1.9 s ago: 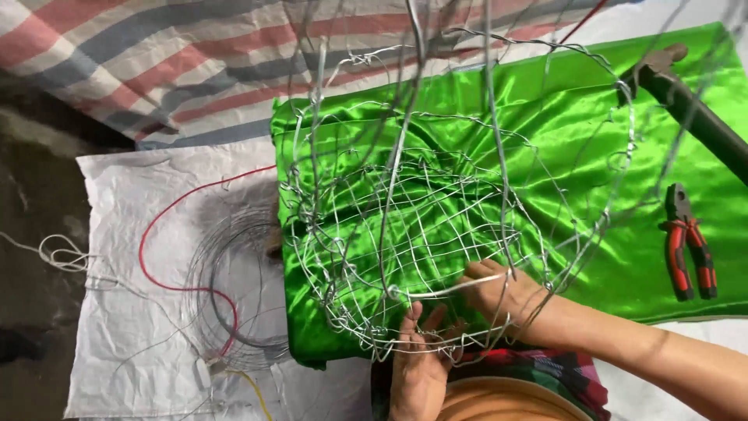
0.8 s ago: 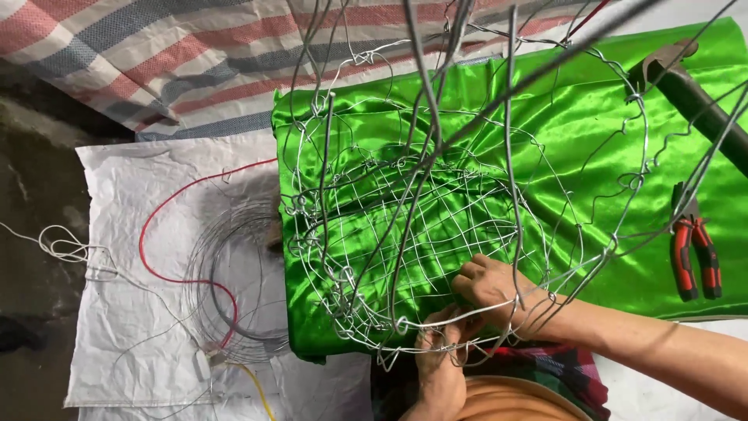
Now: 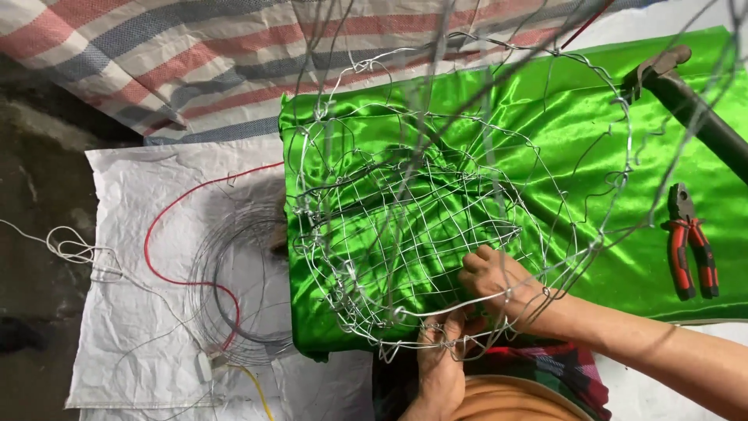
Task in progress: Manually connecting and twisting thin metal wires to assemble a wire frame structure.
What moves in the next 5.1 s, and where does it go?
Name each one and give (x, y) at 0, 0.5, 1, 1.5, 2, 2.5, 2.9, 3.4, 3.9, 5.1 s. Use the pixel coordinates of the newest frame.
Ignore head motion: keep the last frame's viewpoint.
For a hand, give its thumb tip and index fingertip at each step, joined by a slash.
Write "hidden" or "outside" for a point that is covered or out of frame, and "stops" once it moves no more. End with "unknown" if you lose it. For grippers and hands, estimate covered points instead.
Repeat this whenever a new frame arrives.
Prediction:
wire frame basket: (427, 222) (422, 227) (422, 222) (417, 221) (409, 218) (405, 211) (403, 209) (403, 213) (415, 219) (418, 219)
left hand: (458, 314)/(462, 304) (457, 314)/(458, 302) (456, 315)/(455, 309) (455, 315)/(461, 302) (445, 316)/(448, 305) (443, 316)/(445, 306) (442, 317)/(443, 307) (445, 318)/(447, 309) (449, 315)/(453, 303) (393, 350)/(395, 342)
right hand: (470, 309)/(475, 295) (462, 304)/(465, 295) (432, 299)/(434, 292) (487, 275)/(498, 267) (530, 302)/(515, 286) (550, 270)/(537, 254) (538, 262)/(527, 255) (522, 260)/(525, 258) (544, 256)/(533, 251) (428, 301)/(400, 272)

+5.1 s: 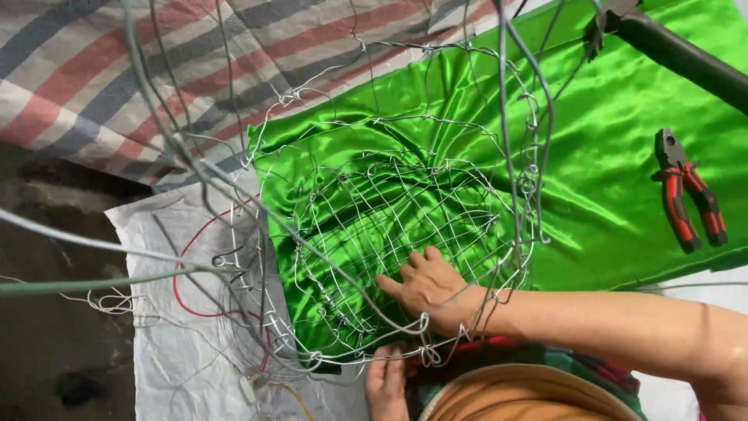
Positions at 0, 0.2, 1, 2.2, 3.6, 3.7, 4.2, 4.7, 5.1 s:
wire frame basket: (397, 222) (388, 222) (404, 207) (413, 203) (408, 214) (404, 211) stops
left hand: (398, 354)/(402, 345) (353, 358)/(355, 350) (339, 338)/(346, 334) (355, 336)/(359, 335) (355, 332)/(349, 373) (358, 333)/(350, 371) (361, 328)/(365, 352) (361, 331)/(376, 337) (349, 342)/(351, 329)
right hand: (415, 305)/(384, 280) (416, 296)/(389, 283) (407, 304)/(394, 287) (414, 305)/(397, 296) stops

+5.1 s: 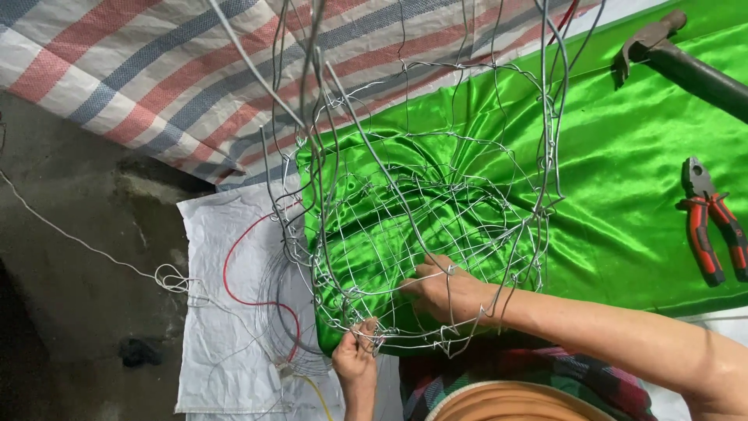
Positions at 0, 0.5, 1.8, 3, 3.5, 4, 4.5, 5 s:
wire frame basket: (421, 216) (428, 217) (422, 219) (429, 179) (434, 142) (427, 121) (427, 120) (426, 127)
left hand: (362, 333)/(365, 322) (369, 327)/(374, 327) (377, 331)/(377, 328) (378, 326)/(343, 298) (371, 270)/(354, 268) (389, 238)/(366, 239) (397, 234)/(377, 220) (397, 238)/(383, 224)
right hand: (417, 306)/(404, 297) (416, 309)/(404, 296) (422, 307)/(412, 297) (451, 285)/(419, 279) (492, 192)/(473, 186) (483, 252)/(500, 208) (416, 251)/(437, 207) (426, 245)/(436, 221)

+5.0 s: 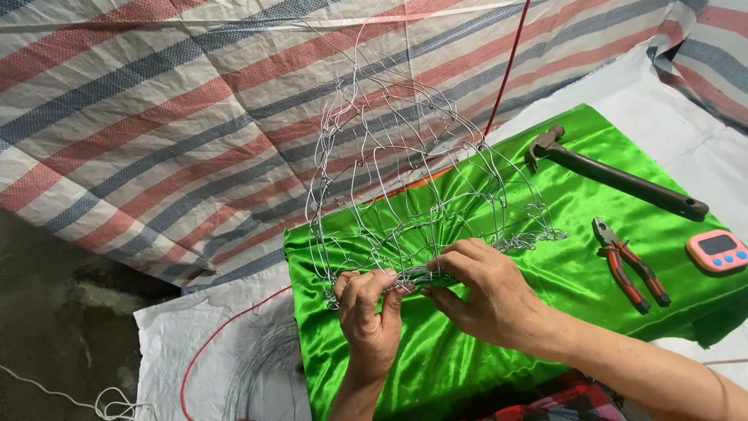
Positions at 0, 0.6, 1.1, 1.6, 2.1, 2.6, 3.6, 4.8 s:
left hand: (402, 287)/(390, 276) (402, 287)/(390, 278) (399, 292)/(390, 285) (398, 296)/(389, 290) (397, 295)/(394, 278) (400, 287)/(399, 276) (410, 290)/(404, 279) (406, 298)/(405, 287)
right hand: (425, 290)/(430, 268) (430, 291)/(429, 266) (430, 290)/(428, 273) (431, 304)/(427, 273) (436, 300)/(429, 267) (438, 294)/(429, 266) (441, 298)/(436, 264) (436, 290)/(439, 280)

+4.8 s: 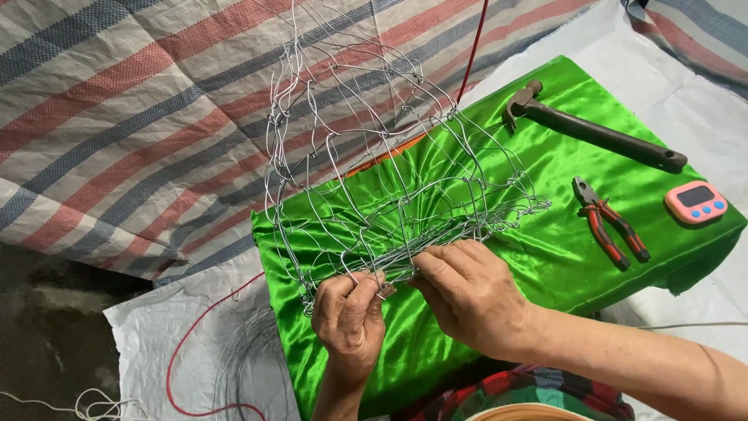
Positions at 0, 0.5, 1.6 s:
wire frame basket: (386, 185) (375, 221) (358, 234)
left hand: (380, 289)/(379, 276) (365, 356)/(363, 351) (363, 377)/(366, 372)
right hand: (413, 277)/(416, 265) (552, 176)/(556, 150) (452, 180)/(445, 168)

